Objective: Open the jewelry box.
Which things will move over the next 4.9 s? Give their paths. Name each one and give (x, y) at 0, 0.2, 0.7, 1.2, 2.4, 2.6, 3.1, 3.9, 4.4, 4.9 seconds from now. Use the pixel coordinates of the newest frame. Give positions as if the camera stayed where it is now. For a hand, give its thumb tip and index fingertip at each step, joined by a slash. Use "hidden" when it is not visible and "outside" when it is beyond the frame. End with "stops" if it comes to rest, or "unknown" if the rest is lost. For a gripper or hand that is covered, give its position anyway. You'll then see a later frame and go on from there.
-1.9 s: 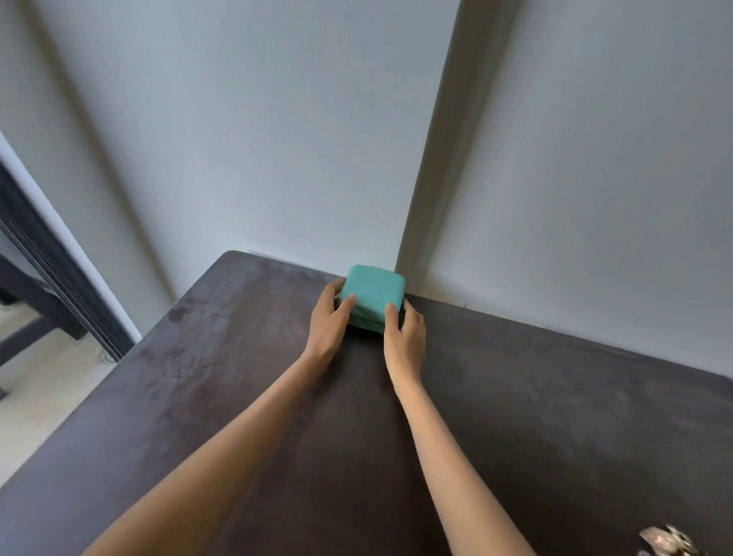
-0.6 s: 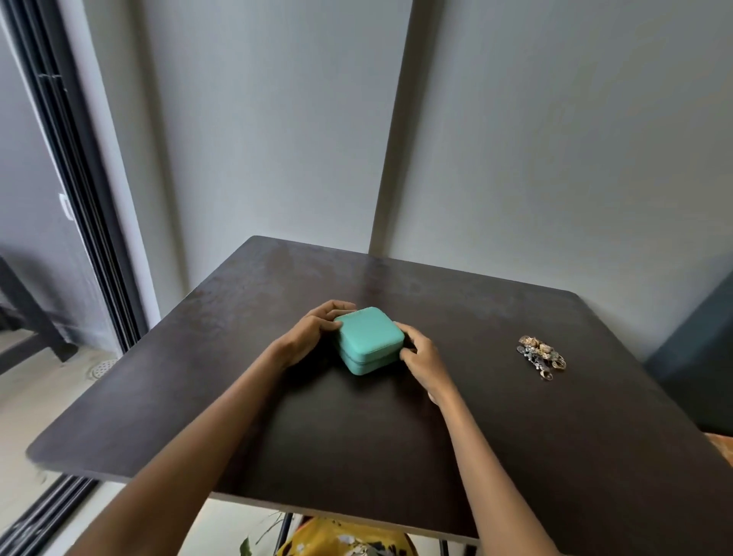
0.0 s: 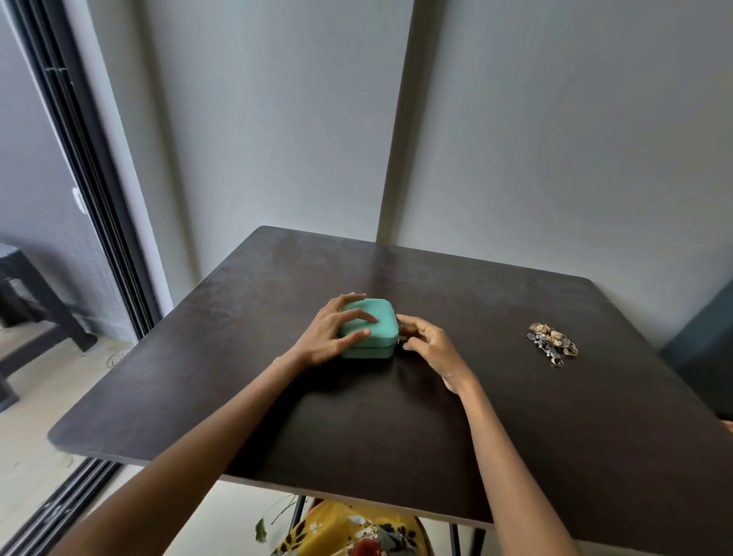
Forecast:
teal jewelry box: (370, 328) (372, 326) (374, 325) (377, 326) (378, 315) (377, 315) (375, 313) (360, 316) (356, 318) (353, 317)
left hand: (369, 331)/(375, 323) (371, 331)/(376, 319) (371, 328)/(377, 317) (375, 337)/(384, 314) (370, 342)/(374, 327) (381, 349)/(377, 334) (382, 343)/(375, 341) (319, 313)/(315, 313) (329, 288)/(334, 291) (330, 312)/(335, 288)
right hand: (403, 345)/(394, 319) (390, 345)/(393, 324) (395, 339)/(397, 330) (409, 334)/(404, 336) (387, 334)/(389, 349) (386, 332)/(389, 351) (399, 326)/(395, 337) (375, 312)/(381, 303) (372, 310)/(381, 296) (353, 350)/(382, 300)

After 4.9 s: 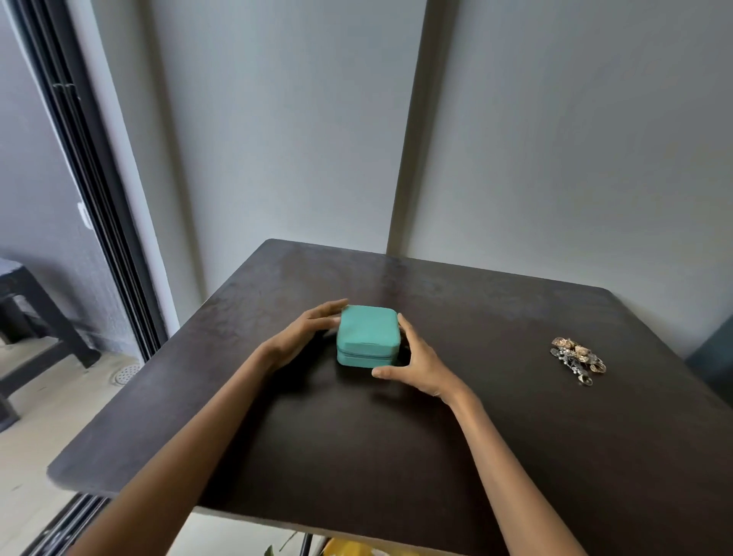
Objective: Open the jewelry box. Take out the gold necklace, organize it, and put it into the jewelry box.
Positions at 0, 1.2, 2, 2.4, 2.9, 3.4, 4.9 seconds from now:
teal jewelry box: (369, 335) (346, 337) (315, 347) stops
thick gold chain necklace: hidden (328, 355) (328, 355) (307, 361) (308, 346) (418, 341) (454, 285)
left hand: (345, 331)/(348, 305) (325, 298)/(317, 303) (311, 343)/(314, 338) (317, 342)/(322, 338) (343, 295)/(351, 284) (383, 222)/(386, 226) (446, 313)/(441, 313)
right hand: (370, 371)/(397, 316) (345, 380)/(369, 318) (337, 355)/(341, 344) (328, 360)/(334, 353) (350, 280)/(347, 287) (404, 249)/(398, 244) (469, 243)/(463, 240)

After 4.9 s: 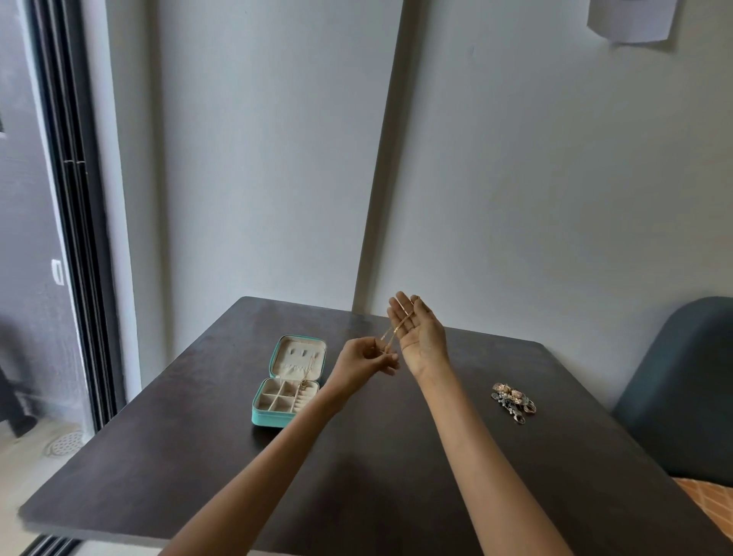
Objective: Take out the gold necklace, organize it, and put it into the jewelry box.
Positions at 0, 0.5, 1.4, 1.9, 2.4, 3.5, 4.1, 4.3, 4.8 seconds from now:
thick gold chain necklace: (395, 328) (380, 382) (363, 417) (354, 418) (375, 414) (412, 449) (415, 411) (416, 406) (418, 402)
left hand: (397, 357)/(394, 357) (381, 331)/(386, 346) (385, 342)/(387, 346) (382, 342)/(384, 344) (391, 338)/(392, 338) (415, 365)/(413, 360) (419, 369)/(420, 362) (405, 364)/(415, 361) (412, 367)/(423, 367)
right hand: (414, 300)/(408, 298) (415, 315)/(412, 313) (391, 346)/(379, 355) (391, 346)/(395, 346) (401, 346)/(396, 349) (439, 368)/(430, 377) (433, 364)/(434, 370) (444, 372)/(435, 368) (448, 419)/(426, 425)

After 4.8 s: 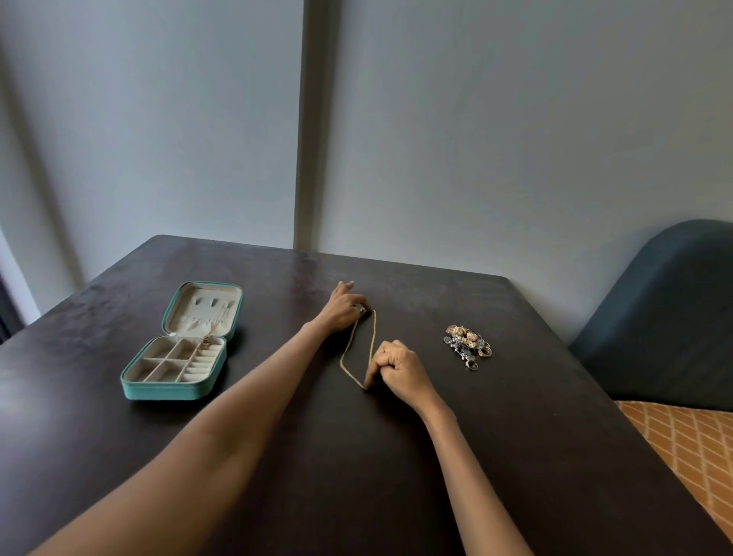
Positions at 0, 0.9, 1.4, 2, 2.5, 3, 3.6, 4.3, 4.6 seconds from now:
thick gold chain necklace: (360, 351) (380, 340) stops
thin pendant necklace: hidden hidden hidden hidden (211, 333) (208, 340) (211, 327) (195, 299) (192, 295)
left hand: (354, 311)/(369, 310) (358, 296)/(375, 299) (354, 297)/(374, 297) (275, 297)/(288, 293) (197, 336)/(203, 326) (193, 334)/(206, 333) (199, 316)/(204, 319) (175, 236)/(170, 241) (168, 227)/(162, 232)
right hand: (388, 371)/(361, 380) (406, 371)/(383, 378) (405, 365)/(382, 370) (304, 316)/(292, 313) (225, 340)/(218, 334) (220, 348)/(222, 336) (222, 344)/(223, 329) (239, 296)/(226, 293) (221, 309)/(211, 302)

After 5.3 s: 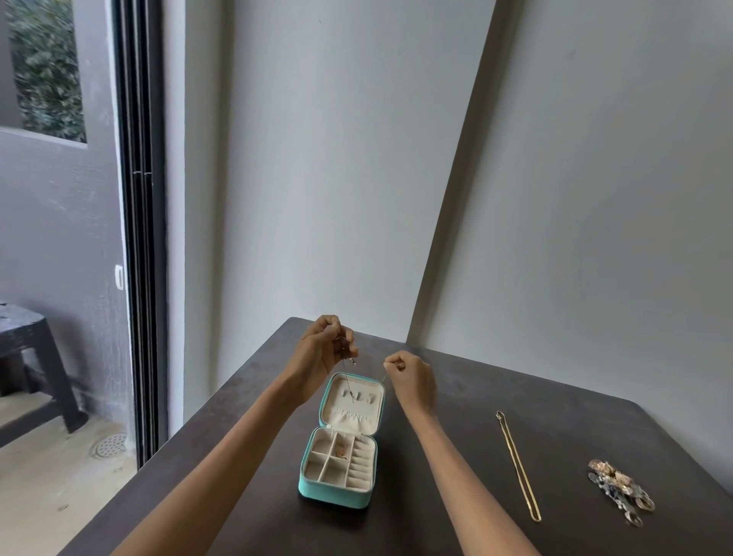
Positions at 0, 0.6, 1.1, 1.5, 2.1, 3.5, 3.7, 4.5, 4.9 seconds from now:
thin pendant necklace: (357, 367) (377, 340) (398, 342) (415, 350) (469, 372) (475, 400) (483, 393) (509, 455) (495, 493)
left hand: (337, 327)/(339, 332) (337, 333)/(337, 335) (362, 343)/(366, 345) (393, 315)/(401, 331) (442, 362)/(434, 377) (435, 374)/(439, 376) (472, 381)/(469, 356) (493, 369)/(502, 379) (495, 379)/(506, 385)
right hand: (393, 363)/(387, 366) (403, 310)/(402, 320) (399, 296)/(397, 316) (424, 305)/(423, 319) (526, 336)/(532, 342) (514, 344)/(501, 350) (496, 342)/(479, 342) (505, 368)/(498, 355) (515, 391)/(513, 402)

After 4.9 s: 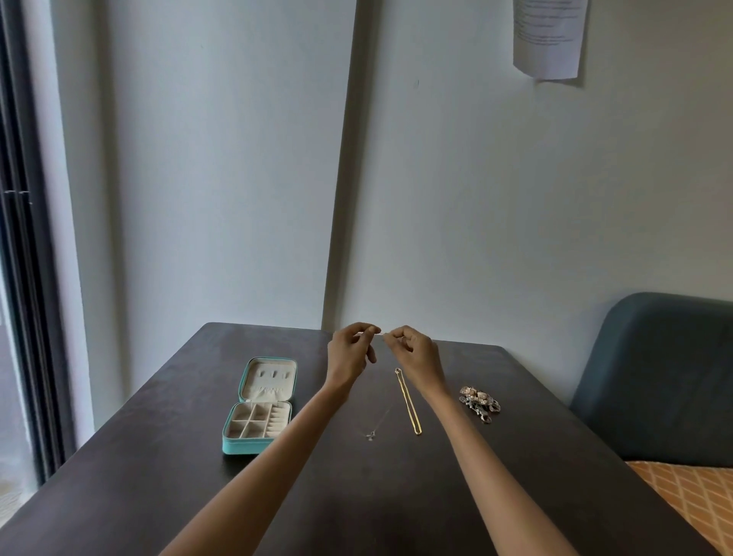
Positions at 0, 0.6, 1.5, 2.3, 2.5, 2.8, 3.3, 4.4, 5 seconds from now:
thin pendant necklace: (377, 410) (388, 415) (379, 395) (379, 392) (380, 393) (381, 393) (381, 392) hidden (375, 397)
left hand: (370, 329)/(379, 333) (360, 363)/(363, 366) (358, 372)/(364, 370) (364, 361)/(369, 360) (363, 362)/(369, 361) (364, 362)/(369, 360) (365, 361)/(370, 360) (324, 362)/(328, 358) (260, 412)/(263, 409)
right hand: (385, 335)/(386, 345) (372, 370)/(371, 381) (406, 413)/(385, 417) (408, 411)/(381, 410) (407, 414)/(382, 416) (405, 417)/(382, 421) (409, 413)/(385, 418) (356, 379)/(335, 380) (283, 404)/(274, 399)

